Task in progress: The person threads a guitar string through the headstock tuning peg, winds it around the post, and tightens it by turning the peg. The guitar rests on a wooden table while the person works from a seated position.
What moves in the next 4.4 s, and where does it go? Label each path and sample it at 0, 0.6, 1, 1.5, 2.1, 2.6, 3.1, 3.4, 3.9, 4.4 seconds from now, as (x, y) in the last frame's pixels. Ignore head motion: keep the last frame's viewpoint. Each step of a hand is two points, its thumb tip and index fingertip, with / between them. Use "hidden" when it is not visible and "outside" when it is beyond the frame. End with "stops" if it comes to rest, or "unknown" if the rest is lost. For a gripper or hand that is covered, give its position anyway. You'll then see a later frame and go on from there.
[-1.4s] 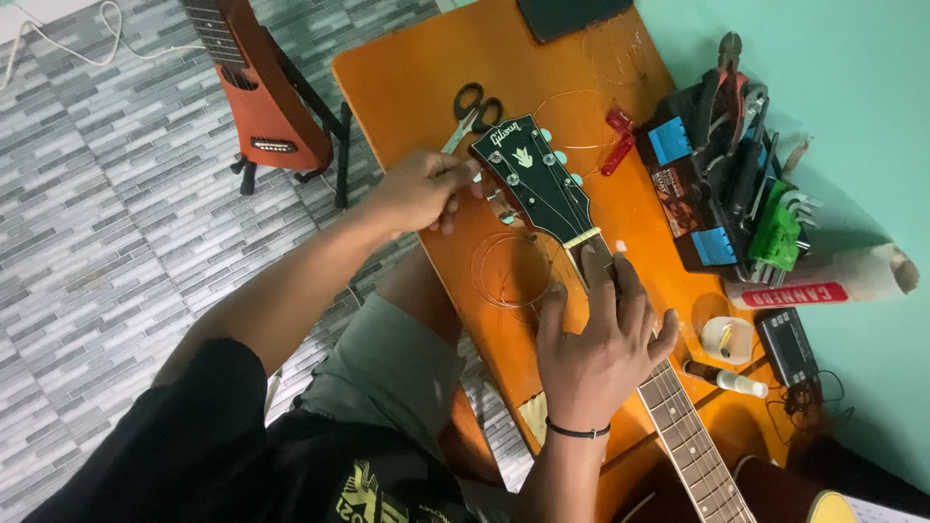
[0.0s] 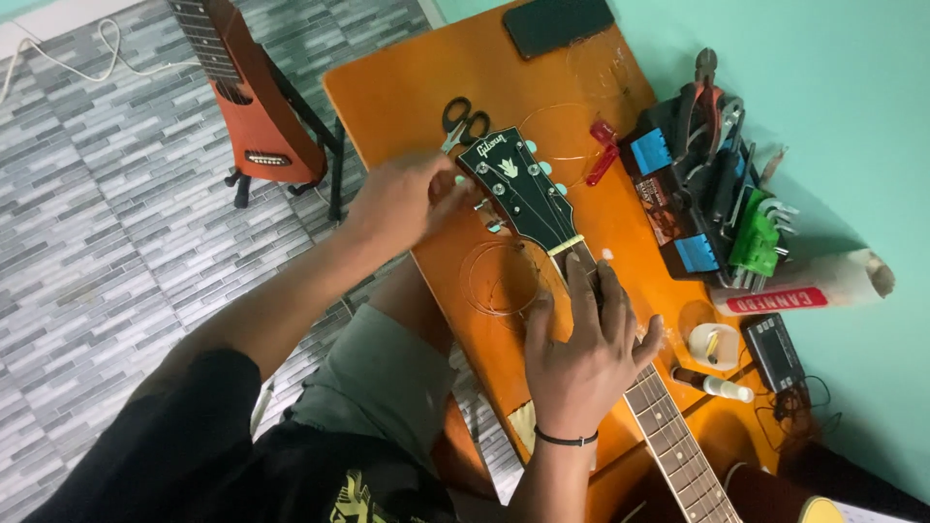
left hand: (468, 186)/(453, 187) (461, 186)/(451, 194) (463, 192)/(452, 187) (458, 176)/(445, 201) (435, 182)/(442, 179) (462, 191)/(455, 194) (455, 176)/(445, 202) (449, 200)/(455, 182) (460, 179)/(454, 218) (445, 191)/(437, 176)
right hand: (549, 295)/(572, 262) (545, 300)/(572, 261) (505, 234)/(520, 188) (502, 211)/(510, 180) (506, 220)/(512, 185) (503, 217)/(510, 185) (502, 213)/(509, 184) (502, 217)/(511, 187) (500, 217)/(504, 185) (545, 268)/(572, 239)

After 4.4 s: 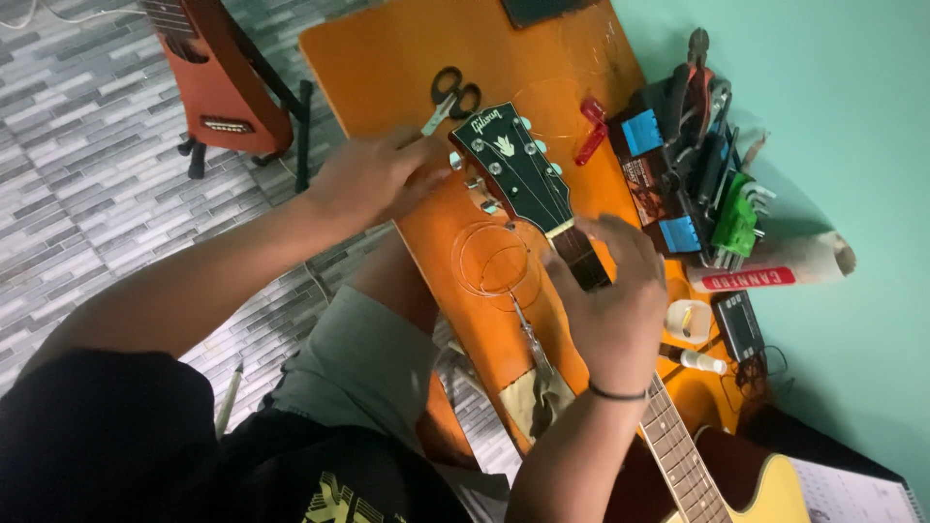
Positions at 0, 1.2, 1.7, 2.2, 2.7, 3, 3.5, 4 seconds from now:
left hand: (441, 170)/(432, 154) (450, 157)/(456, 186) (448, 146)/(449, 187) (449, 149)/(461, 182) (448, 154)/(460, 189) (454, 154)/(444, 159) (443, 164)/(442, 164) (460, 149)/(454, 196)
right hand: (549, 253)/(577, 223) (561, 276)/(581, 250) (561, 276)/(582, 251) (495, 184)/(507, 157) (494, 184)/(503, 159) (533, 249)/(559, 209) (552, 263)/(570, 225) (558, 267)/(572, 224)

